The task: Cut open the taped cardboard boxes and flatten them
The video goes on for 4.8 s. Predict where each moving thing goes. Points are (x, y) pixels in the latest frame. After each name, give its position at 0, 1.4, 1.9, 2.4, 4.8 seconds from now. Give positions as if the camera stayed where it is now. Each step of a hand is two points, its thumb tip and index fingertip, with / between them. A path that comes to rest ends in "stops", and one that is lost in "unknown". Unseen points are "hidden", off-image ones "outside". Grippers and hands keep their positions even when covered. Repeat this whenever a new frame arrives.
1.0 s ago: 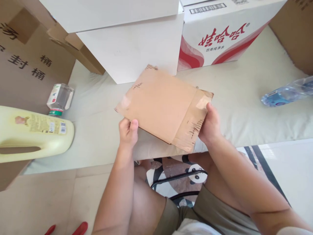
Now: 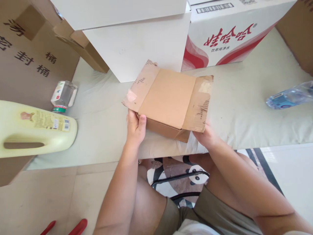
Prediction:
small brown cardboard box: (167, 101) (158, 119) (143, 111) (150, 123) outside
right hand: (189, 123)/(182, 116) (193, 115)/(191, 118) (189, 114)/(188, 107) (182, 117)/(188, 121) outside

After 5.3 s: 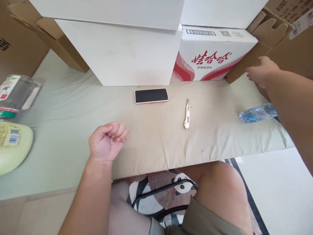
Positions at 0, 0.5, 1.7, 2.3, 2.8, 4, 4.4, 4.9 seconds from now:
small brown cardboard box: (257, 57) (239, 71) stops
small brown cardboard box: (56, 42) (56, 42) (30, 50) (99, 159) (142, 132) (149, 130) stops
left hand: (116, 129)/(105, 137) (99, 129)/(92, 140) (43, 135)/(40, 156) (19, 134)/(45, 140) unknown

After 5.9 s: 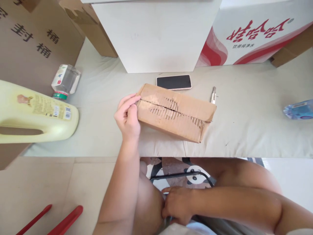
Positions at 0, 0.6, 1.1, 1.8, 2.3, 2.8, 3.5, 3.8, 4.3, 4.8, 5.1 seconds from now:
small brown cardboard box: (174, 112) (176, 114) (160, 108) (177, 78) (181, 97) (185, 102) (169, 125) (169, 124) (166, 123) (168, 123) (169, 124)
white utility knife: (213, 97) (213, 97) (213, 97) (213, 97) (213, 97) (213, 97) (213, 97) (213, 97) (213, 97) (211, 99) (204, 102)
left hand: (132, 106)/(140, 99) (133, 104)/(142, 98) (119, 104)/(124, 96) (139, 98)/(142, 100) (144, 103)/(157, 106) (160, 109)/(162, 113) (153, 112)/(140, 95) (151, 110)/(139, 99) (149, 110)/(138, 102) stops
right hand: (175, 228)/(170, 222) (176, 228)/(179, 225) (186, 227)/(185, 220) (205, 131)/(216, 98) (207, 130)/(214, 96) (215, 127)/(208, 99) (200, 134)/(183, 116) (201, 133)/(182, 115) (208, 116)/(197, 112) (207, 112)/(204, 107) (210, 109)/(204, 105)

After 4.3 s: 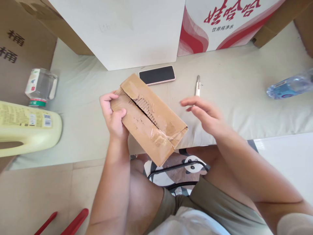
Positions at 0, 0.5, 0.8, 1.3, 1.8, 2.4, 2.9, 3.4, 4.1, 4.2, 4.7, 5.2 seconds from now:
white utility knife: (198, 88) (196, 89) (186, 93) (207, 101) (218, 127) (207, 130) (207, 133) (217, 135) (225, 134) (225, 132) (213, 129) (206, 127)
right hand: (189, 107)/(179, 104) (193, 103)/(191, 99) (193, 100)/(187, 96) (204, 126)/(200, 93) (217, 121)/(192, 132) (201, 126)/(185, 138) (201, 129)/(185, 141) (207, 131)/(192, 144) (219, 126)/(204, 146) (220, 123)/(206, 145) (206, 120)/(195, 141) (202, 114)/(196, 133)

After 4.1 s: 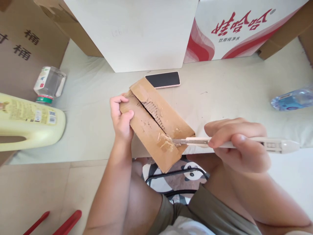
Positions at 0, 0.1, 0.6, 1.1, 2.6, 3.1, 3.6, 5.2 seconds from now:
small brown cardboard box: (156, 123) (155, 123) (155, 126) (155, 127) (144, 124) (139, 123) (159, 105) (151, 119)
white utility knife: (235, 143) (235, 141) (221, 137) (212, 134) (197, 103) (201, 93) stops
left hand: (134, 109)/(123, 104) (134, 109)/(123, 104) (134, 111)/(125, 104) (133, 114)/(126, 104) (115, 106)/(108, 101) unknown
right hand: (228, 135)/(212, 155) (230, 131)/(214, 153) (214, 128)/(201, 148) (209, 121)/(202, 140) (188, 115)/(190, 103) (178, 138)/(166, 115) (186, 132)/(193, 94) (197, 115)/(197, 98)

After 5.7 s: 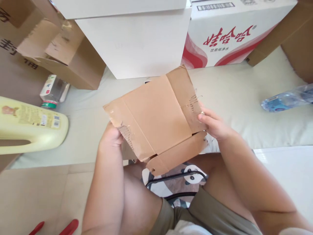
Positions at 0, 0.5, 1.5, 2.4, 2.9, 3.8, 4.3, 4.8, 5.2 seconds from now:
small brown cardboard box: (156, 121) (161, 132) (182, 59) (283, 28) (309, 20) (262, 56) stops
small brown cardboard box: (66, 55) (66, 55) (66, 55) (66, 55) (66, 55) (66, 55) (69, 55) (146, 116) (150, 114)
left hand: (132, 113)/(129, 113) (120, 113)/(134, 117) (101, 110)/(108, 109) (116, 107)/(117, 108) (123, 104)/(125, 105) (97, 116)/(95, 119) (88, 119)/(85, 123) (54, 122)/(71, 119) (96, 116)/(116, 111)
right hand: (195, 115)/(187, 116) (187, 110)/(186, 103) (207, 101)/(204, 107) unknown

